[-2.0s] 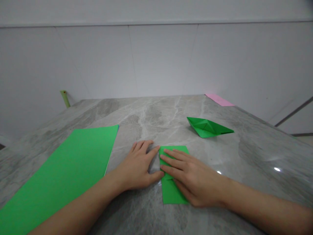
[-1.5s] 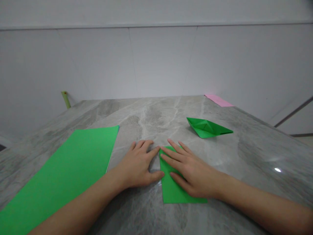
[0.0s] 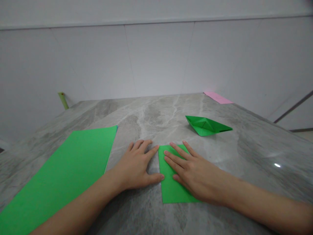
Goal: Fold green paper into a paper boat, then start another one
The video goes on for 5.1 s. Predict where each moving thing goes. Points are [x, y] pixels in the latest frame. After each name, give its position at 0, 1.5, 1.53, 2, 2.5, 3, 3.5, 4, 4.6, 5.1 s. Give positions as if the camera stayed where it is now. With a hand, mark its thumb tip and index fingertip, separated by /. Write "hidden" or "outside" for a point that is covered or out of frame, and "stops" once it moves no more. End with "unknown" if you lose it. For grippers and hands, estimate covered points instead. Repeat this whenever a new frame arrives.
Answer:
partly folded green paper sheet: [173, 175] [173, 175] [173, 175] [179, 172] [181, 172] [181, 176] [185, 168] [190, 163] [179, 143] [186, 138]
left hand: [163, 178]/[159, 147] [162, 177]/[158, 147] [162, 177]/[158, 147] [163, 178]/[157, 146] [161, 177]/[168, 162] [161, 177]/[169, 178] [163, 170]/[171, 168] [156, 158]/[165, 156] [164, 151]/[161, 145] [169, 158]/[168, 161]
right hand: [172, 176]/[163, 161] [184, 141]/[188, 149] [182, 141]/[187, 148] [174, 164]/[180, 163] [172, 161]/[174, 147] [173, 154]/[180, 153] [181, 147]/[182, 131] [189, 153]/[182, 154] [188, 151]/[181, 133] [180, 160]/[174, 144]

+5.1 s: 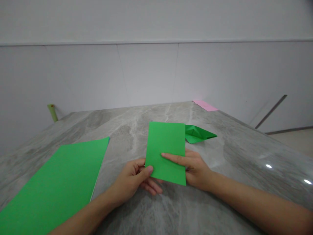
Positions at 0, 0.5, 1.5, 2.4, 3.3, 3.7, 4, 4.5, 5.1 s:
partly folded green paper sheet: [166, 151] [163, 152] [162, 145] [163, 145] [164, 147] [167, 145] [166, 147] [163, 158] [167, 167]
left hand: [158, 169]/[158, 172] [154, 177]/[157, 165] [156, 170]/[164, 169] [158, 166]/[156, 157] [160, 173]/[162, 166] [160, 174]/[163, 174] [159, 173]/[157, 151] [151, 168]/[150, 175] [151, 182]/[169, 178]
right hand: [169, 170]/[161, 155] [166, 172]/[158, 156] [168, 158]/[164, 148] [164, 158]/[166, 150] [165, 156]/[170, 162] [169, 150]/[175, 158] [170, 147]/[176, 156] [165, 160]/[172, 167] [170, 161]/[173, 167]

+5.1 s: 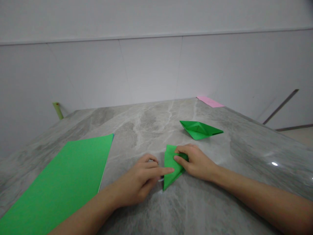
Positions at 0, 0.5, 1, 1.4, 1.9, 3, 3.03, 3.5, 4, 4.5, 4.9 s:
partly folded green paper sheet: [173, 163] [173, 166] [173, 166] [173, 165] [173, 153] [171, 153] [171, 153] [175, 155] [173, 151] stops
left hand: [157, 178]/[176, 174] [151, 186]/[179, 187] [147, 183]/[168, 203] [152, 184]/[174, 185] [158, 166]/[159, 168] [157, 163]/[157, 162] [157, 163]/[157, 163] [158, 165]/[156, 169] [157, 161]/[156, 156] [154, 161]/[152, 162] [150, 158]/[155, 157]
right hand: [175, 157]/[179, 163] [172, 159]/[175, 163] [173, 159]/[176, 162] [173, 158]/[176, 162] [178, 143]/[181, 150] [175, 166]/[169, 166] [174, 166]/[168, 166] [176, 155]/[182, 162] [175, 153]/[186, 161] [176, 152]/[189, 159] [178, 148]/[188, 156]

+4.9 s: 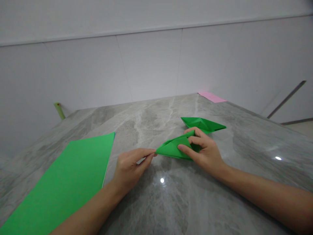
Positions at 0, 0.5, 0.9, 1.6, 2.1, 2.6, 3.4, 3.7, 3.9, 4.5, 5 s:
left hand: [151, 155]/[156, 154] [150, 154]/[155, 158] [152, 154]/[153, 155] [164, 163]/[165, 148] [163, 162]/[171, 156] [164, 164]/[172, 161] [162, 164]/[171, 152] [162, 166]/[170, 150] [164, 163]/[169, 150] [163, 159]/[169, 153] [163, 158]/[167, 154]
right hand: [179, 145]/[190, 152] [179, 146]/[190, 153] [180, 146]/[191, 154] [177, 152]/[185, 158] [175, 152]/[183, 157] [174, 151]/[182, 157] [176, 148]/[183, 154] [177, 147]/[184, 153] [178, 147]/[185, 153] [176, 147]/[182, 153] [175, 147]/[182, 154]

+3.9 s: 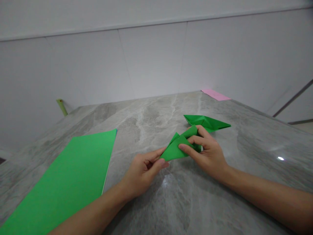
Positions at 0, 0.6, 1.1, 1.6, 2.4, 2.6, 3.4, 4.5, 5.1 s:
partly folded green paper sheet: [179, 145] [178, 145] [177, 146] [177, 146] [183, 151] [155, 124] [181, 133] [167, 143] [163, 146]
left hand: [166, 161]/[171, 147] [166, 157]/[171, 150] [165, 156]/[170, 152] [162, 157]/[169, 154] [162, 156]/[161, 171] [148, 141]/[151, 160] [163, 151]/[164, 165] [172, 160]/[164, 184] [169, 161]/[161, 177]
right hand: [181, 144]/[188, 150] [178, 145]/[185, 151] [178, 145]/[185, 151] [179, 143]/[181, 134] [183, 154]/[178, 157] [176, 170]/[177, 173] [171, 154]/[179, 164] [183, 136]/[188, 148] [171, 158]/[183, 165]

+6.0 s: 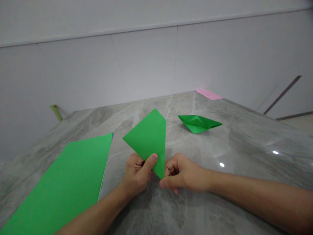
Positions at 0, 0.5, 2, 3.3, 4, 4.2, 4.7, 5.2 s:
partly folded green paper sheet: [151, 138] [154, 140] [174, 131] [165, 135] [158, 138] [159, 139] [163, 137] [174, 134]
left hand: [156, 154]/[147, 179] [167, 165]/[157, 186] [167, 173]/[165, 186] [164, 164]/[159, 183] [157, 159]/[154, 174] [159, 157]/[158, 169] [160, 159]/[157, 175] [149, 144]/[150, 148]
right hand: [158, 187]/[172, 187] [159, 187]/[174, 191] [162, 166]/[178, 175] [173, 143]/[184, 150] [184, 126]/[189, 133] [173, 142]/[177, 147] [172, 148]/[178, 153] [174, 147]/[181, 158]

